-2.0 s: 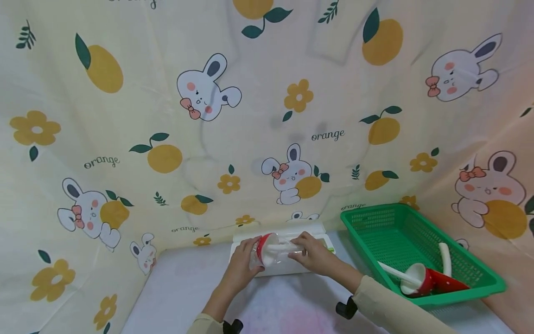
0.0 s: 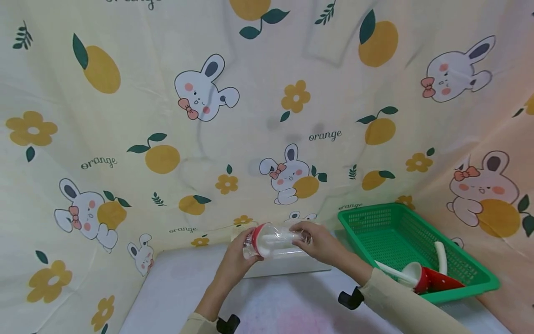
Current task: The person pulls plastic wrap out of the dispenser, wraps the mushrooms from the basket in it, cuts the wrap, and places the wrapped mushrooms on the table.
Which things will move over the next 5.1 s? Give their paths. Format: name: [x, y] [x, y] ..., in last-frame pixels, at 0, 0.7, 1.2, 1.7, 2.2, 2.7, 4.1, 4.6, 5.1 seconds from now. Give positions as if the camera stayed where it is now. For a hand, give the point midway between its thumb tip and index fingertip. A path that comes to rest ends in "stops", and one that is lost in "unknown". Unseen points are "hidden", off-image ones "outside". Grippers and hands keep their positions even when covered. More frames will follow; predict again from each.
red-capped toy mushroom in plastic wrap: [266, 240] [266, 265] [269, 279] [276, 276] [283, 276] [286, 278] [280, 268] stops
left hand: [265, 242] [270, 271] [271, 283] [274, 281] [276, 280] [276, 268] [304, 244] [323, 244] [329, 245]
right hand: [296, 237] [301, 269] [304, 284] [305, 287] [318, 280] [331, 257] [324, 246] stops

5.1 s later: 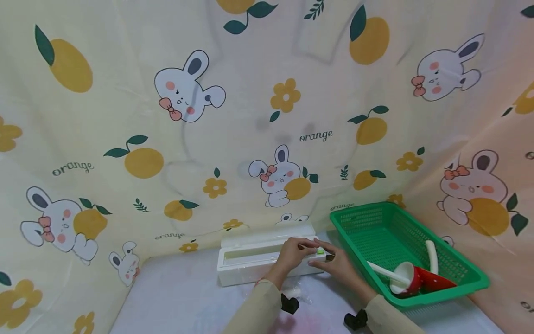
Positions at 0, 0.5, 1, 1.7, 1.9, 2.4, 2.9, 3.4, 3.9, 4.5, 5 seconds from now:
small green slide cutter: [320, 250] [321, 252] [321, 252] [320, 250] [313, 251] [304, 253] [301, 254] [279, 258] [271, 259] [242, 263] [232, 264]
left hand: [321, 247] [323, 251] [324, 253] [319, 253] [315, 254] [310, 256] [305, 256] [283, 258] [275, 260] [247, 263] [236, 265]

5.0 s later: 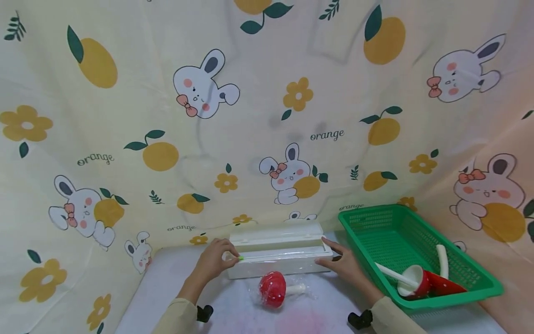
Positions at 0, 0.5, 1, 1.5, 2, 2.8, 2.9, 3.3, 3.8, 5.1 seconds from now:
red-capped toy mushroom in plastic wrap: [276, 289] [276, 289] [276, 289] [276, 289] [276, 289] [280, 292] [280, 292] [279, 291] [278, 289] [276, 279]
left hand: [244, 259] [234, 260] [241, 254] [251, 261] [251, 266] [261, 291] [263, 294] [265, 294] [267, 288] [264, 270]
right hand: [324, 248] [325, 248] [324, 248] [322, 251] [320, 264] [316, 297] [314, 299] [311, 292] [296, 288] [296, 280]

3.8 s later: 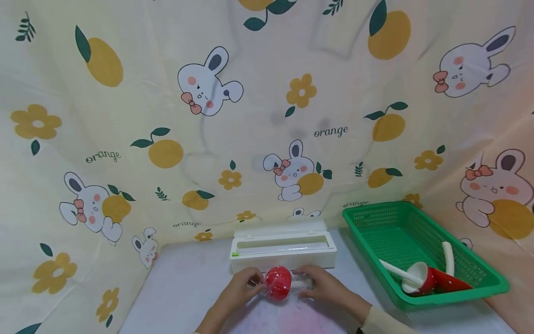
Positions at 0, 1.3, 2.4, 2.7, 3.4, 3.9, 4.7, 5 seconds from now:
red-capped toy mushroom in plastic wrap: [280, 283] [277, 272] [276, 275] [276, 272] [279, 274] [277, 275] stops
left hand: [271, 284] [268, 266] [268, 268] [267, 266] [271, 268] [268, 265] stops
right hand: [300, 284] [299, 276] [303, 274] [305, 272] [303, 272] [300, 276] stops

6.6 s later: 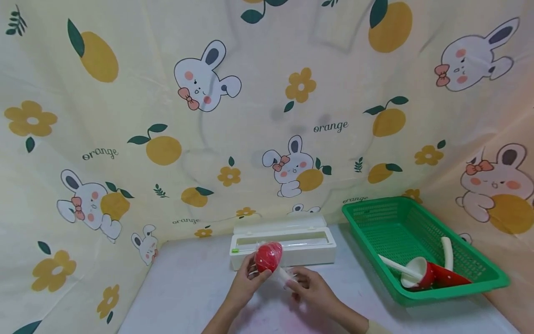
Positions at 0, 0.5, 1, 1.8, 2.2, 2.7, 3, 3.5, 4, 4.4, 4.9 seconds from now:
red-capped toy mushroom in plastic wrap: [270, 261] [260, 262] [237, 253] [211, 248] [210, 248] [212, 251] [213, 250] [200, 254] stops
left hand: [270, 259] [258, 258] [234, 250] [210, 244] [210, 243] [214, 245] [217, 239] [247, 241] [253, 244] [249, 242] [248, 240]
right hand: [291, 278] [298, 271] [317, 245] [318, 239] [314, 241] [318, 239] stops

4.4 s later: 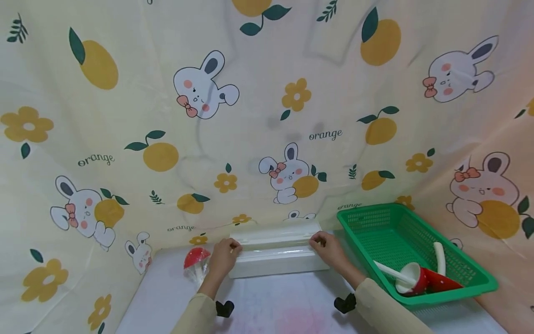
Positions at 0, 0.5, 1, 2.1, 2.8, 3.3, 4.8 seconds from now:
clear plastic wrap sheet: [276, 250] [276, 249] [275, 248] [276, 242] [275, 236] [275, 233] [275, 219]
left hand: [246, 248] [244, 247] [245, 246] [245, 233] [243, 224] [241, 217] [238, 195]
right hand: [315, 242] [315, 243] [315, 239] [317, 227] [318, 218] [319, 211] [321, 187]

